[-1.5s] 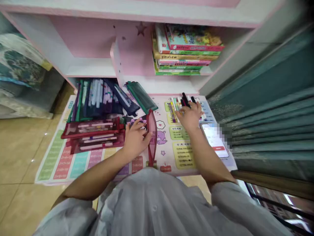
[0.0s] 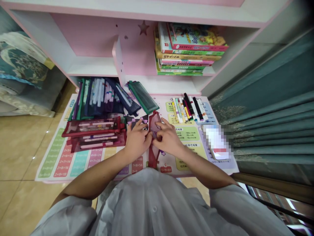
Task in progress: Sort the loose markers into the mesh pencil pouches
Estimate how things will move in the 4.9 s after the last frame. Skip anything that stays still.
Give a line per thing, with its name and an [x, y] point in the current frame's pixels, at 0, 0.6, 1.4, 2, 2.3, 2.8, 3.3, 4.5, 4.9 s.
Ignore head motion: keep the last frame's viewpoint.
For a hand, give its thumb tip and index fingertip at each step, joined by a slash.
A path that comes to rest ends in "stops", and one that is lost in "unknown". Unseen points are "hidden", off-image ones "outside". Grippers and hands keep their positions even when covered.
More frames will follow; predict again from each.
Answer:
yellow-capped marker: [175, 111] [175, 111] [172, 109] [160, 124] [152, 127] hidden hidden hidden hidden
slim white marker: hidden hidden hidden [175, 108] [175, 108] [175, 108] [174, 107] [160, 122] [161, 128]
right hand: [155, 140]/[159, 144] [161, 124]/[160, 127] [172, 116]/[174, 117] [166, 134]/[169, 138] [154, 140]/[157, 143] [155, 131]/[157, 134] [173, 116]/[177, 115] [170, 134]/[175, 137] [170, 138]/[174, 141]

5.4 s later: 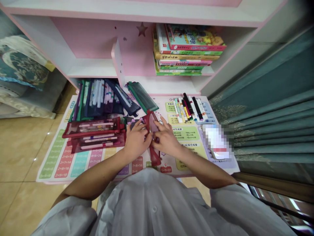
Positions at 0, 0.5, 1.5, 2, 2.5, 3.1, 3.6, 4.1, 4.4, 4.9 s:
mint green marker: [177, 109] [177, 109] [175, 108] [160, 127] [151, 133] hidden hidden hidden hidden hidden
white marker: hidden hidden [173, 110] [173, 110] [173, 110] [173, 110] [172, 112] [155, 131] [149, 135] hidden
right hand: [153, 141]/[155, 142] [173, 116]/[174, 117] [176, 115]/[178, 117] [169, 135]/[175, 138] [152, 139]/[156, 141] [170, 116]/[171, 117] [171, 118]/[173, 121] [158, 137]/[162, 139] [151, 137]/[154, 140] [166, 119]/[167, 121]

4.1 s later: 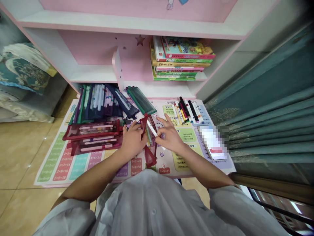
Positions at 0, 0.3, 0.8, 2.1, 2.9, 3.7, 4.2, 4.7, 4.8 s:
white marker: [152, 128] [148, 133] hidden hidden hidden hidden hidden hidden hidden
thick white marker: [177, 114] [177, 114] [177, 114] [173, 112] [153, 131] [148, 137] stops
pale yellow marker: hidden hidden hidden hidden [168, 112] [168, 112] [165, 112] [163, 119] [157, 123]
right hand: [157, 138]/[160, 141] [150, 139]/[153, 141] [164, 121]/[165, 123] [173, 120]/[177, 118] [158, 139]/[161, 140] [162, 121]/[164, 122] [163, 122]/[165, 120] [163, 127]/[165, 131] [162, 131]/[164, 135]

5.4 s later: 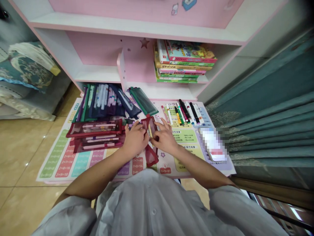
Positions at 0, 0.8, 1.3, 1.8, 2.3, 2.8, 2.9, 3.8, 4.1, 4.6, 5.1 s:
white marker with pale cap: [170, 116] [170, 116] [168, 117] [162, 123] [159, 130] [150, 134] [149, 135] [153, 140] stops
pink marker with red tip: [164, 114] [164, 114] [164, 114] [164, 114] [164, 114] [164, 114] [164, 114] [165, 119] [166, 120] [160, 130] [157, 132]
right hand: [152, 139]/[155, 142] [170, 120]/[172, 121] [169, 123]/[172, 126] [171, 132]/[175, 135] [169, 137]/[173, 139] [152, 142]/[155, 143] [150, 142]/[154, 143] [164, 125]/[167, 126] [169, 128]/[172, 132] [166, 141]/[171, 144] [159, 141]/[162, 143]

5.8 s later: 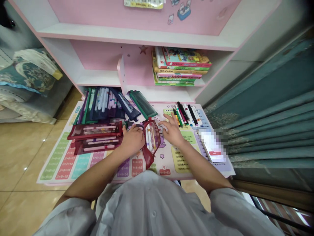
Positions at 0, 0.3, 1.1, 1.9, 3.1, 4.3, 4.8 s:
red mesh pencil pouch: [151, 141] [151, 141] [149, 139] [149, 133] [154, 132] [153, 134] [153, 135]
left hand: [141, 135]/[143, 135] [141, 135]/[144, 134] [148, 134]/[146, 136] [135, 139]/[135, 139] [134, 138]/[136, 141] [137, 139]/[137, 140] [138, 140]/[138, 141]
right hand: [163, 129]/[158, 126] [160, 130]/[155, 129] [161, 133]/[159, 136] [164, 131]/[164, 132] [138, 140]/[140, 139] [140, 138]/[142, 143] [141, 138]/[143, 143]

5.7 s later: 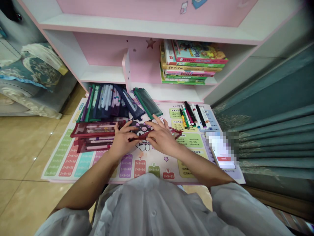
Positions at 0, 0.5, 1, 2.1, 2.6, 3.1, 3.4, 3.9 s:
right hand: [148, 137]/[150, 143] [150, 137]/[152, 142] [152, 137]/[154, 142] [154, 136]/[156, 141] [157, 136]/[158, 141] [158, 135]/[158, 140] stops

